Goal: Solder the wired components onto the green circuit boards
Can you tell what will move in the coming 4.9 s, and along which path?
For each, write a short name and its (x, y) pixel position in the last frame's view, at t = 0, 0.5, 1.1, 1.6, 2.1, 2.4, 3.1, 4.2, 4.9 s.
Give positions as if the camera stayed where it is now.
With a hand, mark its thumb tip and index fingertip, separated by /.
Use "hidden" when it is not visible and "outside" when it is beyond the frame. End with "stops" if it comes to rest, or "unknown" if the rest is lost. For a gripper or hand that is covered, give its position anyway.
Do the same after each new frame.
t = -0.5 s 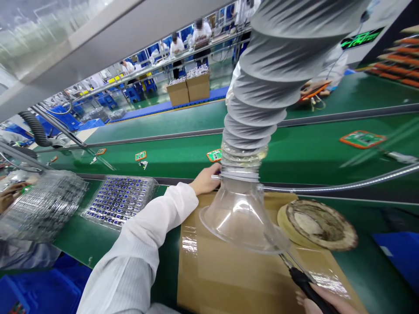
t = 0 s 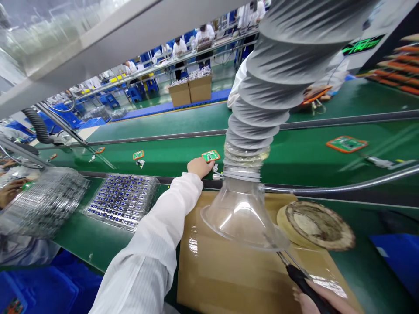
blue and black soldering iron: hidden outside outside (272, 282) (228, 265) (232, 280) (243, 298) outside outside
green circuit board with orange rim: (211, 156) (211, 185) (213, 257) (219, 247) (218, 256) (216, 266) (225, 278) (233, 274) (229, 261)

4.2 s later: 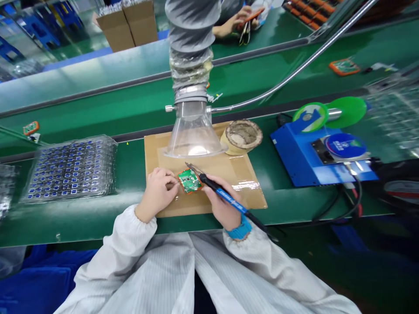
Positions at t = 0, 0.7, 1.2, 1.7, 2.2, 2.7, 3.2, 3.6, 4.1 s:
blue and black soldering iron: (226, 196) (229, 199) (224, 200) (223, 202) (222, 202) (225, 204) (264, 195) (276, 180) (256, 193)
green circuit board with orange rim: (189, 181) (189, 179) (189, 179) (188, 179) (188, 179) (189, 179) (189, 180) (188, 180) (156, 111)
left hand: (177, 183)/(176, 189) (177, 182)/(176, 187) (176, 181)/(175, 187) (175, 181)/(174, 187) (175, 181)/(175, 187) (175, 181)/(174, 188) (175, 181)/(173, 187) (175, 184)/(173, 188) (148, 112)/(147, 116)
right hand: (204, 186)/(205, 179) (210, 193)/(211, 191) (206, 194)/(207, 191) (205, 195)/(207, 193) (205, 196)/(206, 193) (206, 195)/(207, 193) (244, 184)/(244, 183) (257, 166)/(262, 159) (238, 181)/(241, 175)

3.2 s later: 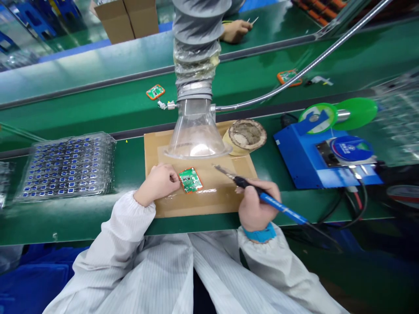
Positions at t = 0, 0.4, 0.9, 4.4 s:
blue and black soldering iron: (267, 198) (280, 183) (259, 195) (198, 198)
green circuit board with orange rim: (191, 181) (191, 182) (157, 108) (56, 109)
green circuit board with orange rim: (155, 92) (155, 92) (155, 92) (166, 187)
left hand: (175, 181)/(173, 187) (176, 184)/(173, 188) (148, 109)/(147, 112) unknown
right hand: (247, 186)/(247, 185) (261, 168)/(266, 160) (240, 182)/(244, 176) (185, 196)/(187, 178)

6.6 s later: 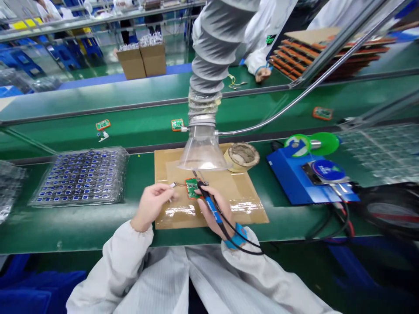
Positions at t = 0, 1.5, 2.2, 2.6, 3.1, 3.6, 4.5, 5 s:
blue and black soldering iron: (211, 206) (222, 203) (224, 210) (223, 210) (223, 210) (224, 210) (250, 203) (252, 204)
green circuit board with orange rim: (193, 188) (194, 179) (194, 178) (193, 178) (193, 178) (194, 178) (197, 180) (161, 129)
left hand: (172, 189)/(171, 193) (182, 186)/(182, 190) (183, 186)/(181, 190) (183, 187)/(181, 190) (182, 187)/(181, 190) (182, 187)/(181, 190) (180, 189)/(180, 190) (144, 135)/(141, 137)
right hand: (197, 200)/(199, 187) (205, 192)/(208, 186) (207, 201)/(208, 199) (207, 201)/(208, 199) (207, 202)/(208, 199) (207, 202)/(208, 199) (234, 192)/(234, 192) (233, 194)/(233, 194)

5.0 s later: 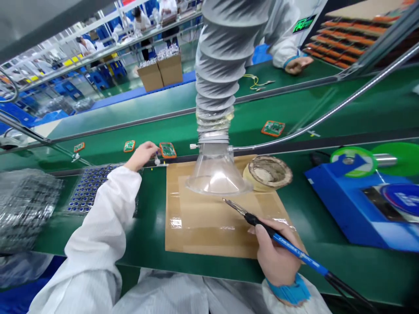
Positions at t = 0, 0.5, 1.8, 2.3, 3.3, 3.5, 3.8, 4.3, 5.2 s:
blue and black soldering iron: (282, 240) (275, 237) (224, 238) (224, 235) (234, 239) (234, 234) (236, 232) (268, 250) (256, 250)
green circuit board with orange rim: (168, 150) (119, 159) stops
green circuit board with orange rim: (130, 146) hidden (195, 223) (196, 223) (209, 217) (208, 217) (209, 216) (213, 214) (214, 214)
right hand: (254, 223)/(255, 222) (252, 223)/(253, 221) (210, 228)/(209, 212) (210, 229)/(208, 212) (213, 228)/(219, 212) (208, 223)/(215, 212) (210, 220)/(216, 212) (245, 236)/(243, 233) (233, 237)/(234, 234)

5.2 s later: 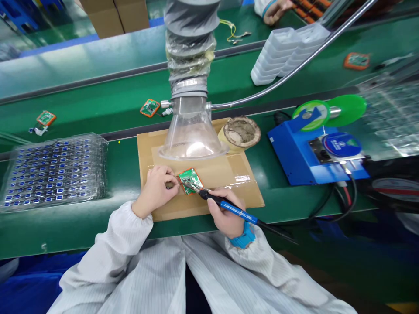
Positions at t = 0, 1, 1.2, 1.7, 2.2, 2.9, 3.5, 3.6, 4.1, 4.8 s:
blue and black soldering iron: (228, 206) (239, 207) (283, 195) (271, 184) (268, 184) (265, 194) (200, 204) (200, 202) (199, 201) (206, 203)
green circuit board with orange rim: (190, 181) (189, 182) (190, 182) (151, 157) (98, 105) stops
green circuit board with orange rim: (150, 107) (150, 107) (150, 107) (150, 107) (116, 116) (182, 182) (179, 185) (179, 183) (179, 182) (183, 183)
left hand: (176, 185)/(176, 189) (176, 185)/(175, 190) (177, 187)/(176, 190) (148, 140)/(144, 144) (129, 125)/(124, 127) (165, 192)/(174, 187) (60, 153)/(64, 149) (62, 154)/(64, 151) (64, 151)/(66, 152) (187, 205)/(184, 208)
right hand: (208, 199)/(209, 196) (221, 198)/(221, 194) (257, 180)/(260, 175) (251, 170)/(258, 163) (245, 171)/(254, 164) (241, 181)/(251, 172) (186, 201)/(186, 185) (186, 200)/(187, 183) (186, 199)/(186, 184) (184, 200)/(189, 188)

